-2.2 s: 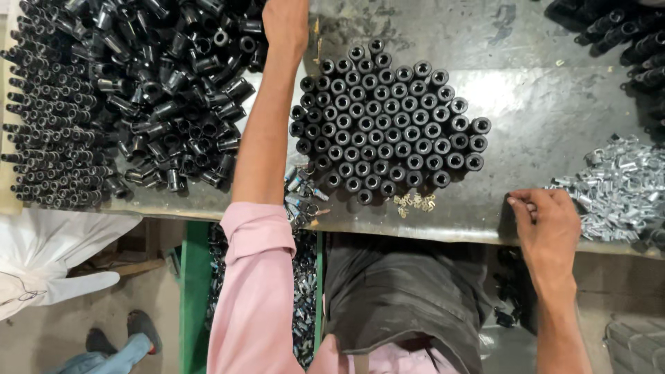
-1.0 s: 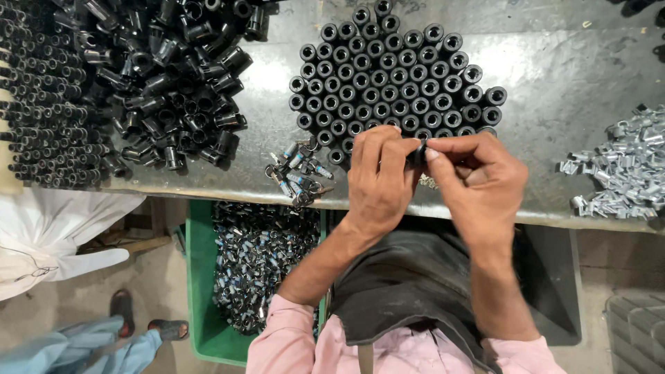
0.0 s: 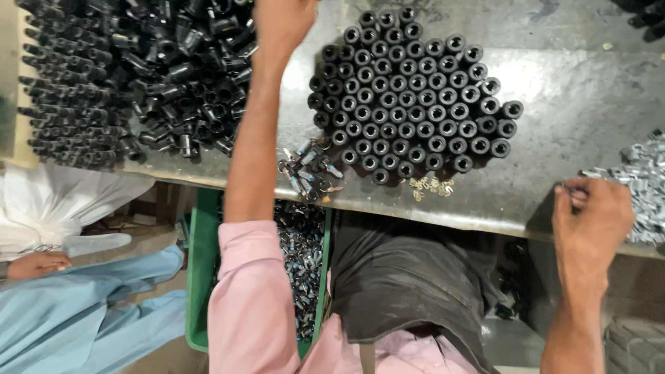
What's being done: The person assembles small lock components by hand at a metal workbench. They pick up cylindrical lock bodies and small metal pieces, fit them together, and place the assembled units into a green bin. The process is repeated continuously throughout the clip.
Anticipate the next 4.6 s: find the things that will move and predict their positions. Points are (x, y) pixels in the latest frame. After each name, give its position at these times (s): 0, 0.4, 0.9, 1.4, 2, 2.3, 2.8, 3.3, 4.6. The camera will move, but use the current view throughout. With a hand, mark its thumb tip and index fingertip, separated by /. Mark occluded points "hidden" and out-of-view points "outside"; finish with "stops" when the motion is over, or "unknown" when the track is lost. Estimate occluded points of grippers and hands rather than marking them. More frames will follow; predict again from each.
small silver metal latch: (575, 193) (574, 192) (551, 173) (472, 179) hidden hidden hidden hidden hidden
black cylindrical lock housing: hidden (261, 42) (417, 168) (458, 172) (522, 89) (504, 84) stops
lock core with key: hidden hidden hidden hidden hidden hidden (299, 147) (289, 189) hidden
left hand: outside (277, 52)/(268, 35) (418, 181)/(414, 149) (446, 187)/(465, 157) (416, 205)/(406, 172) (327, 207)/(318, 189) (301, 150)/(297, 138) (291, 194)/(288, 185) (293, 223)/(269, 236)
right hand: (562, 193)/(570, 195) (559, 190)/(570, 185) (537, 168)/(546, 164) (480, 186)/(484, 171) (532, 98)/(545, 82) (539, 124)/(545, 114) (475, 221)/(473, 206) (392, 219)/(396, 182) (319, 257)/(276, 223)

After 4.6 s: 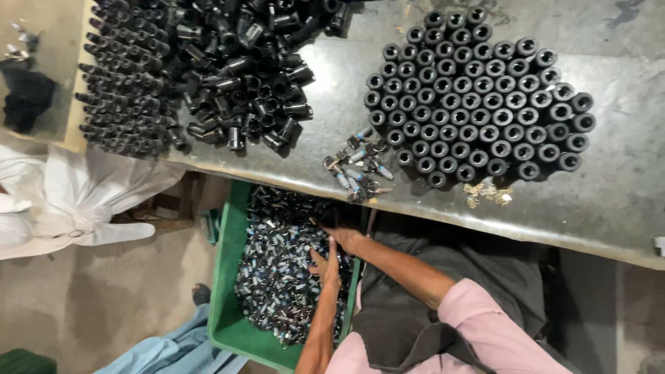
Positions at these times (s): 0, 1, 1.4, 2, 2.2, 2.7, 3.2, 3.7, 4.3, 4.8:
handful of lock cores with keys: (326, 243) (323, 247) (294, 253) (296, 131) (315, 116) (336, 132) stops
lock core with key: hidden hidden hidden hidden hidden hidden (376, 63) (387, 152) (461, 211) (483, 218)
left hand: (330, 228)/(301, 239) (328, 234)/(309, 230) (300, 263)/(288, 242) (309, 141)/(301, 106) (299, 123)/(295, 90) (322, 97)/(329, 75) (373, 63)/(380, 53) (385, 154)/(382, 144) (453, 210)/(461, 208) (471, 222)/(474, 215)
right hand: (350, 265)/(308, 226) (321, 269)/(298, 210) (302, 279)/(282, 228) (309, 163)/(302, 97) (322, 137)/(305, 89) (424, 246)/(407, 216) (508, 229)/(508, 209) (457, 229)/(463, 199) (492, 213)/(496, 201) (498, 228)/(510, 222)

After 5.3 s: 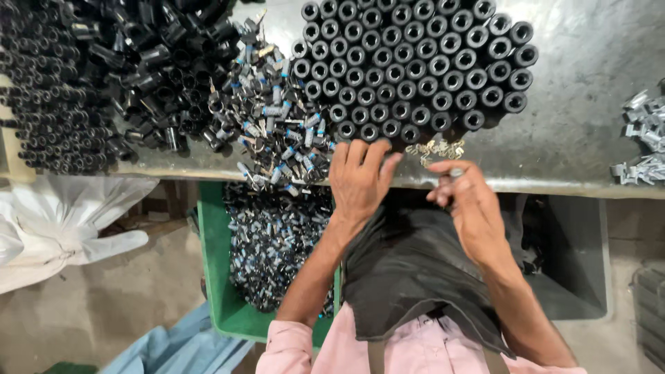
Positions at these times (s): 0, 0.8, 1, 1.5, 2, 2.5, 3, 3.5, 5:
lock core with key: (454, 173) (434, 194) hidden hidden hidden hidden hidden hidden hidden
black cylindrical lock housing: (382, 146) (400, 180) hidden hidden hidden hidden hidden hidden hidden
lock core with key: hidden hidden hidden hidden (291, 152) (351, 176) (381, 180) (414, 172) (475, 174)
left hand: (397, 159)/(384, 150) (414, 189)/(419, 171) (437, 203)/(446, 184) (327, 153)/(331, 141) (294, 157)/(286, 152) (344, 187)/(354, 174) (381, 186)/(392, 168) (405, 180)/(413, 169) (420, 135)/(414, 133)
right hand: (463, 182)/(436, 175) (425, 198)/(438, 189) (446, 211)/(444, 203) (402, 185)/(408, 149) (403, 198)/(403, 189) (415, 185)/(419, 181) (425, 201)/(425, 197) (440, 191)/(444, 188) (483, 177)/(463, 165)

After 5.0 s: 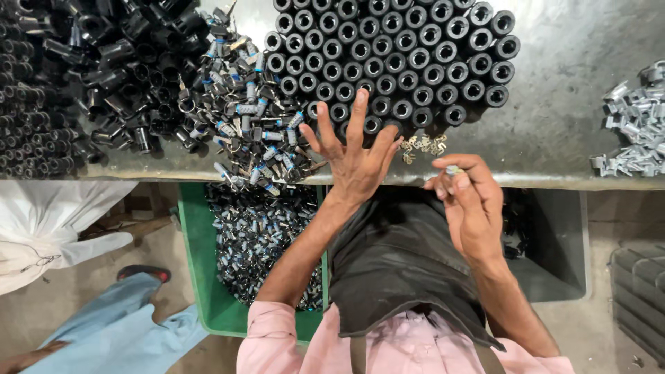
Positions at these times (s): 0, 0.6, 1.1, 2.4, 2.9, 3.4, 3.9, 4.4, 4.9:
lock core with key: (452, 171) (431, 174) (429, 178) (433, 208) hidden hidden hidden hidden hidden
black cylindrical lock housing: (392, 128) (410, 184) (404, 189) hidden hidden hidden hidden hidden hidden
lock core with key: hidden hidden hidden hidden hidden (283, 147) (390, 179) (453, 171) (401, 168)
black cylindrical lock housing: (372, 125) (372, 125) (372, 125) (372, 125) (372, 125) (372, 125) (372, 125) (372, 125) (374, 167)
left hand: (398, 132)/(391, 130) (422, 182)/(419, 175) (419, 191)/(412, 172) (411, 209)/(422, 183) (303, 120)/(290, 111) (283, 144)/(288, 135) (383, 192)/(383, 173) (377, 122)/(359, 127) (382, 171)/(383, 141)
right hand: (460, 175)/(441, 162) (439, 181)/(423, 148) (436, 176)/(419, 166) (428, 215)/(442, 199) (393, 188)/(395, 151) (410, 189)/(408, 181) (398, 180)/(410, 177) (453, 170)/(438, 171) (413, 178)/(412, 163)

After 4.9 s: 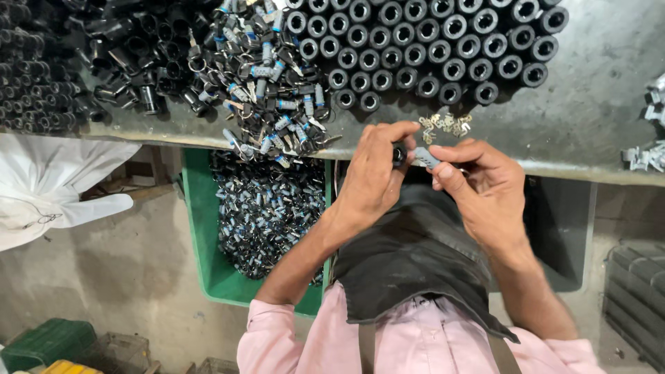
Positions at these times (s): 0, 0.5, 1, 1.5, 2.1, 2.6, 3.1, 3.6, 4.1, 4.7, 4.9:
lock core with key: (426, 158) (421, 181) (490, 214) (528, 215) hidden hidden hidden hidden hidden hidden hidden
black cylindrical lock housing: (398, 155) (403, 176) (460, 205) (511, 231) hidden hidden hidden hidden hidden hidden hidden
lock core with key: hidden hidden hidden hidden (275, 110) (391, 158) (418, 166) (466, 166) (427, 167) (457, 195) hidden
black cylindrical lock housing: (370, 101) (370, 101) (370, 101) (370, 101) (370, 101) (370, 101) (370, 101) (370, 101) (398, 166) (494, 197) (523, 207)
left hand: (404, 160)/(411, 128) (408, 176)/(419, 153) (464, 200)/(470, 189) (462, 243)/(468, 209) (280, 110)/(267, 108) (394, 172)/(400, 147) (408, 177)/(413, 158) (382, 122)/(365, 117) (407, 170)/(405, 150) (428, 197)/(435, 161) (398, 206)/(405, 198)
right hand: (437, 169)/(437, 153) (418, 186)/(437, 173) (480, 226)/(486, 207) (542, 228)/(531, 203) (466, 186)/(476, 142) (463, 167)/(462, 157) (429, 172)/(440, 168) (469, 169)/(455, 166) (431, 176)/(430, 158) (446, 203)/(454, 184) (537, 217)/(537, 181)

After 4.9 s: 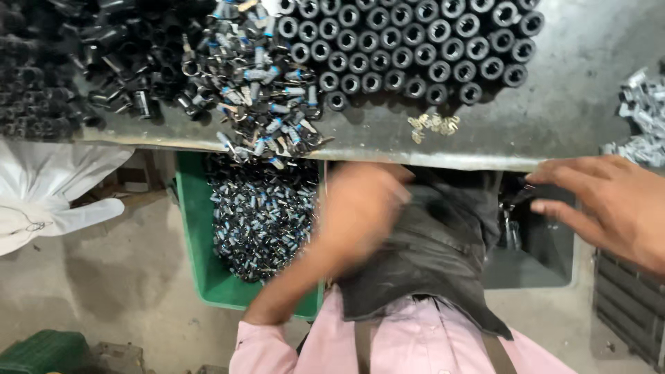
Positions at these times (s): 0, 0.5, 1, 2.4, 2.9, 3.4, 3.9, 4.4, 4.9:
lock core with key: hidden (298, 92) (286, 115) (409, 159) (404, 168) (424, 174) hidden hidden hidden
black cylindrical lock housing: (336, 101) (336, 101) (336, 101) (375, 158) (384, 172) (386, 163) (515, 204) hidden hidden
left hand: (393, 200)/(400, 192) (319, 106)/(301, 95) (295, 116)/(283, 107) (397, 153)/(382, 132) (379, 168)/(394, 149) (396, 170)/(402, 153) (399, 191)/(402, 183) (304, 106)/(297, 96) (316, 137)/(324, 130)
right hand: (530, 207)/(529, 171) (461, 177)/(466, 132) (472, 182)/(472, 168) (419, 171)/(414, 150) (402, 181)/(400, 167) (410, 180)/(416, 169) (519, 215)/(511, 181) (400, 169)/(404, 138) (401, 169)/(401, 147)

